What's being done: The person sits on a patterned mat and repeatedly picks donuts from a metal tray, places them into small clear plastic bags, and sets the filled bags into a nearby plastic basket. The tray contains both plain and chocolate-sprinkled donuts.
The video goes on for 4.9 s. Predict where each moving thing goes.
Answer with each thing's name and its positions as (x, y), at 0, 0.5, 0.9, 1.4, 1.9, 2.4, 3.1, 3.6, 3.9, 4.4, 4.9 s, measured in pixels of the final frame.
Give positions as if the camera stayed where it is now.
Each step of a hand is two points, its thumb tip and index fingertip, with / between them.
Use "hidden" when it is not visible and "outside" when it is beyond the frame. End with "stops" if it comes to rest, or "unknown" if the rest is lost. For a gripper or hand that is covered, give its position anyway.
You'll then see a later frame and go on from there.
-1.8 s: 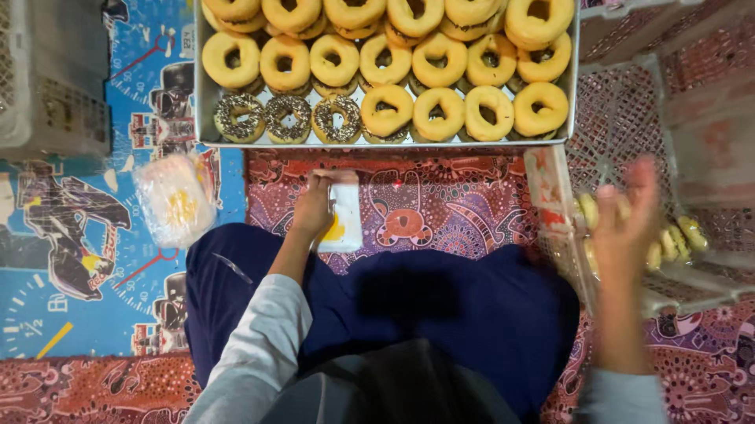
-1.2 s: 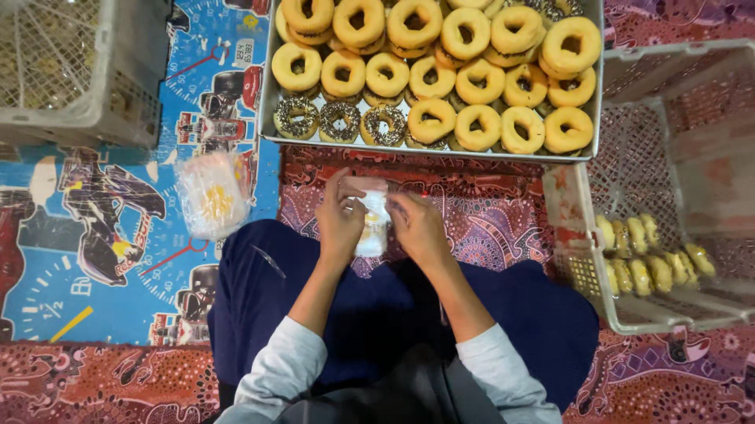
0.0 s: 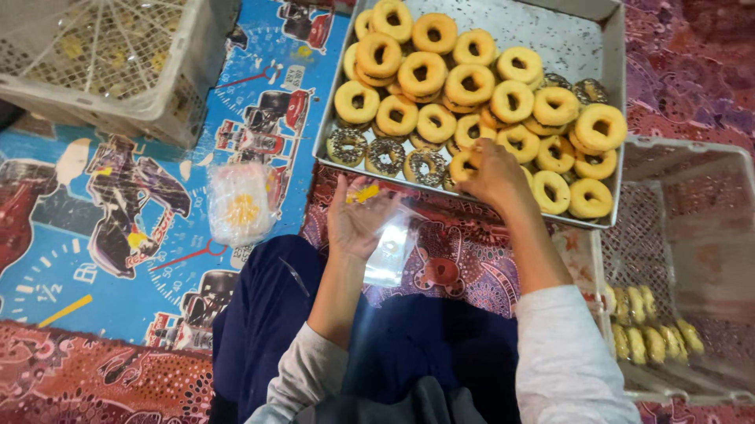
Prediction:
chocolate-sprinkled donut: (470, 166) (400, 230) (404, 236) (319, 278) (281, 346) (275, 332) (286, 306) (386, 265) (439, 259) (437, 266) (437, 266)
clear plastic bag with yellow logo: (375, 207) (387, 216) (397, 235) (317, 282) (273, 341) (269, 327) (284, 305) (384, 265) (438, 259) (437, 265) (437, 265)
clear plastic bag with yellow logo: (388, 253) (388, 253) (388, 253) (388, 253) (388, 253) (388, 253) (388, 253) (388, 253) (386, 251) (388, 248) (402, 238)
left hand: (338, 178)/(362, 181) (327, 191)/(364, 172) (432, 273)/(394, 232) (335, 301)/(335, 294) (269, 303)/(283, 299) (266, 309)/(273, 299) (261, 301)/(268, 302) (370, 270)/(362, 265) (396, 216)/(398, 206) (403, 234)/(394, 209) (391, 226)/(391, 219)
right hand: (458, 184)/(480, 139) (392, 258)/(415, 221) (400, 250)/(422, 214) (357, 288)/(355, 271) (282, 337)/(290, 337) (324, 268)/(323, 259) (313, 282)/(307, 284) (396, 256)/(398, 248) (444, 251)/(451, 241) (412, 234)/(411, 227) (432, 231)/(432, 221)

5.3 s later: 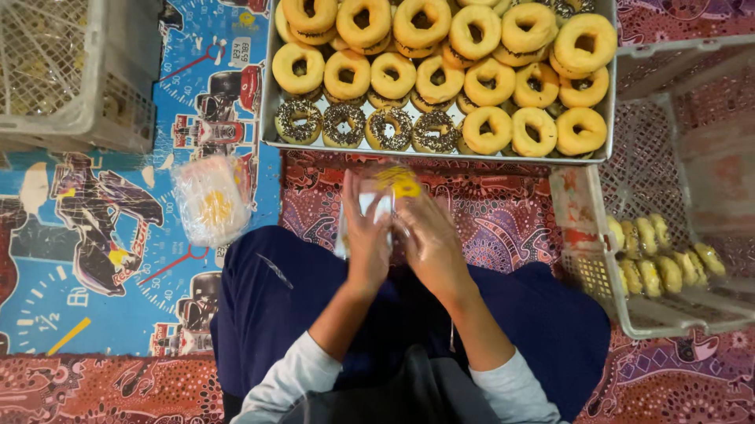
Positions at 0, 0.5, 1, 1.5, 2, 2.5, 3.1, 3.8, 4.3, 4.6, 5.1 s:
chocolate-sprinkled donut: (486, 130) (489, 129) (378, 225) (315, 256) (269, 347) (272, 336) (276, 307) (426, 236) (435, 237) stops
clear plastic bag with yellow logo: (393, 198) (378, 186) (361, 209) (318, 252) (270, 331) (275, 327) (276, 302) (424, 235) (434, 236) stops
clear plastic bag with yellow logo: hidden (366, 232) (366, 232) (366, 232) (366, 232) (366, 232) (366, 232) (375, 228) (370, 226) (373, 219) (396, 204)
left hand: (383, 215)/(370, 191) (338, 168)/(357, 166) (302, 189)/(340, 163) (353, 298)/(351, 276) (266, 307)/(270, 295) (264, 314)/(269, 302) (245, 306)/(257, 303) (365, 211)/(364, 193) (380, 221)/(380, 205) (367, 193)/(350, 166) (389, 181)/(378, 161)
right hand: (401, 226)/(396, 202) (464, 137)/(508, 88) (373, 247)/(396, 204) (363, 274)/(345, 239) (266, 324)/(266, 314) (332, 283)/(329, 267) (299, 281)/(295, 279) (441, 220)/(438, 220) (385, 212)/(384, 206) (395, 222)/(408, 196) (412, 224)/(411, 208)

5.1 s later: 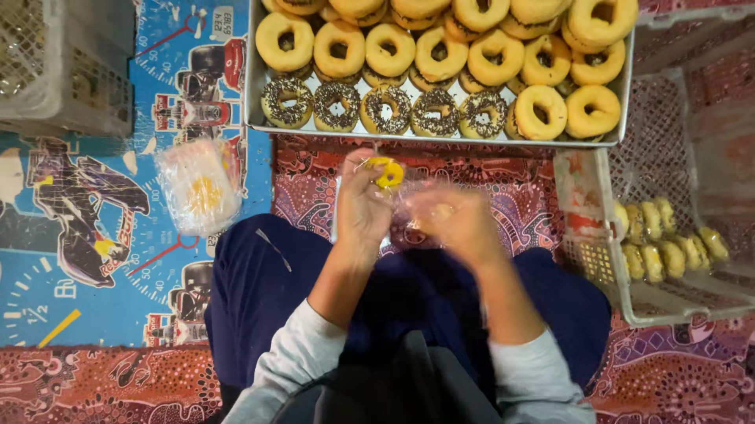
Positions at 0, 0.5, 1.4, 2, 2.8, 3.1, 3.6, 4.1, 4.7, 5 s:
chocolate-sprinkled donut: (540, 112) (485, 189) (301, 249) (297, 273) (291, 305) (286, 290) (430, 215) (510, 207) (694, 216) (723, 206)
clear plastic bag with yellow logo: (392, 188) (361, 161) (290, 254) (251, 330) (283, 309) (280, 289) (429, 214) (515, 204) (695, 214) (723, 205)
left hand: (384, 163)/(371, 141) (315, 145)/(343, 136) (333, 276)/(337, 272) (276, 305)/(279, 289) (271, 286)/(280, 283) (258, 295)/(258, 306) (396, 218)/(387, 210) (489, 215)/(484, 205) (363, 193)/(360, 167) (362, 177)/(365, 171)
right hand: (409, 210)/(408, 193) (475, 218)/(505, 155) (346, 263)/(333, 230) (269, 308)/(250, 293) (306, 272)/(282, 265) (315, 271)/(318, 283) (437, 210)/(437, 205) (507, 215)/(513, 191) (682, 220)/(703, 213) (572, 203)/(565, 196)

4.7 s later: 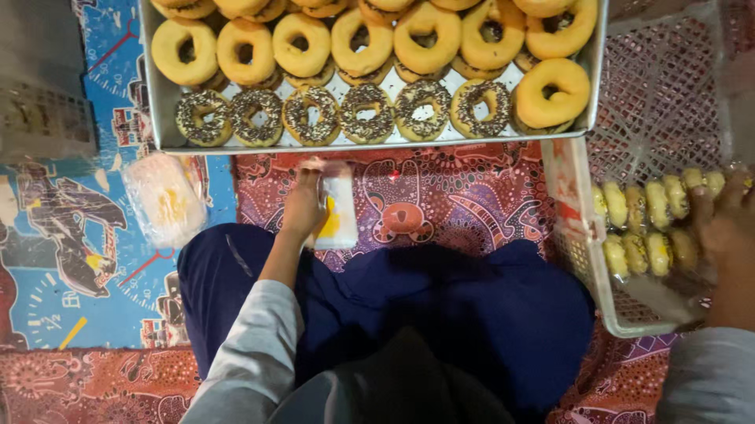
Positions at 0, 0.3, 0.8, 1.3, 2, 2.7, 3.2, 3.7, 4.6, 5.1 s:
chocolate-sprinkled donut: (715, 188) (737, 184) stops
chocolate-sprinkled donut: (552, 93) (552, 93) (552, 93) (552, 93) (547, 86) (404, 237) (304, 256) (279, 252) (211, 380) (196, 357)
clear plastic bag with yellow logo: (715, 187) (737, 182) stops
clear plastic bag with yellow logo: (333, 207) (331, 204) (307, 222) (325, 231) (330, 205) (288, 187) (239, 262) (220, 275) (179, 387) (159, 378)
left hand: (325, 193)/(318, 167) (321, 177)/(324, 170) (330, 212)/(332, 211) (317, 203)/(306, 192) (310, 164)/(303, 135) (264, 150)/(297, 143) (224, 187)/(263, 146) (318, 293)/(239, 276) (217, 323)/(219, 309) (207, 330)/(213, 321)
right hand: (701, 193)/(729, 183) (537, 196)/(530, 187) (340, 208)/(344, 200) (325, 267)/(318, 252) (506, 107)/(593, 36) (402, 289)/(409, 205) (300, 276)/(304, 234) (302, 252)/(298, 217) (211, 363)/(218, 358) (237, 284)/(225, 266)

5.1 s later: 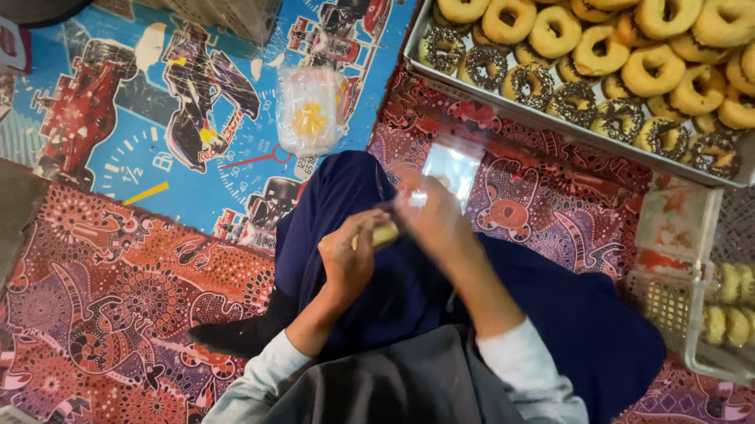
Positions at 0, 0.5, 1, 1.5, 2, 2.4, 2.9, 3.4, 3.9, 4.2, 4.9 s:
chocolate-sprinkled donut: (377, 233) (340, 242) (328, 276) (329, 291) (364, 192) (470, 207) (510, 201) stops
chocolate-sprinkled donut: outside outside outside outside outside outside outside outside outside outside (575, 72)
clear plastic bag with yellow logo: (377, 228) (344, 234) (333, 271) (331, 285) (364, 194) (467, 207) (511, 200) stops
clear plastic bag with yellow logo: (449, 172) (449, 172) (449, 172) (449, 172) (449, 172) (449, 172) (469, 171) (530, 122) outside outside (496, 11)
left hand: (368, 220)/(375, 215) (302, 201)/(328, 195) (333, 241)/(335, 241) (328, 251)/(331, 255) (333, 210)/(332, 216) (452, 195)/(450, 186) (459, 175)/(465, 170) (479, 147)/(484, 135) (538, 103)/(518, 56) (500, 18)/(487, 6) (420, 8)/(461, 1)
right hand: (405, 194)/(405, 173) (375, 233)/(365, 221) (352, 271)/(354, 269) (351, 281)/(350, 281) (403, 220)/(402, 224) (485, 198)/(481, 190) (479, 165)/(487, 160) (501, 160)/(502, 141) (537, 93)/(550, 54) (511, 87)/(509, 72) (553, 114)/(588, 58)

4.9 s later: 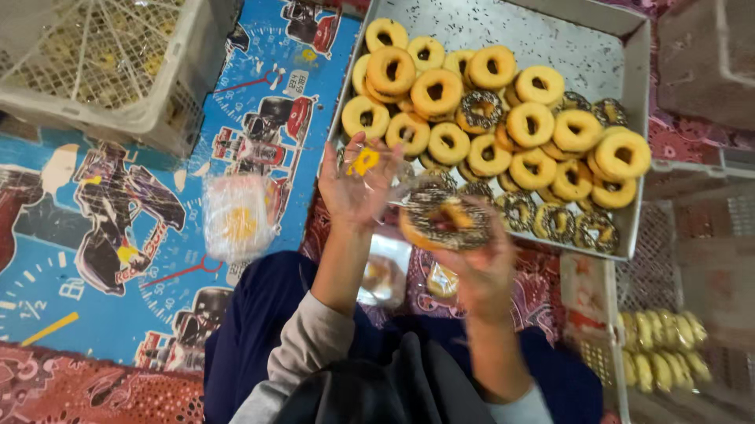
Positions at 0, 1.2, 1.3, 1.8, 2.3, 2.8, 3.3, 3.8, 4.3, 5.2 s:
chocolate-sprinkled donut: (446, 219) (276, 397) (281, 396) (281, 369) (274, 339) (404, 294) (455, 277) stops
chocolate-sprinkled donut: (436, 92) (436, 92) (436, 92) (436, 92) (436, 92) (436, 92) (436, 92) (436, 92) (436, 92) (368, 213)
clear plastic bag with yellow logo: (374, 171) (271, 388) (274, 389) (280, 365) (274, 342) (402, 294) (456, 276) stops
clear plastic bag with yellow logo: (385, 269) (385, 269) (385, 269) (385, 269) (385, 269) (385, 269) (387, 272) (400, 264) (372, 186) (350, 189)
left hand: (324, 143)/(359, 136) (284, 328)/(289, 317) (290, 329)/(299, 322) (274, 351)/(264, 329) (255, 336)/(262, 339) (386, 293)/(382, 283) (390, 264)/(397, 255) (400, 239)/(395, 226) (357, 167)/(348, 159) (286, 175)/(331, 144)
right hand: (439, 248)/(461, 193) (289, 356)/(289, 343) (293, 352)/(280, 338) (317, 364)/(316, 314) (326, 314)/(319, 318) (416, 274)/(412, 270) (422, 253)/(441, 241) (421, 269)/(421, 253) (427, 192)/(431, 192) (366, 243)/(393, 194)

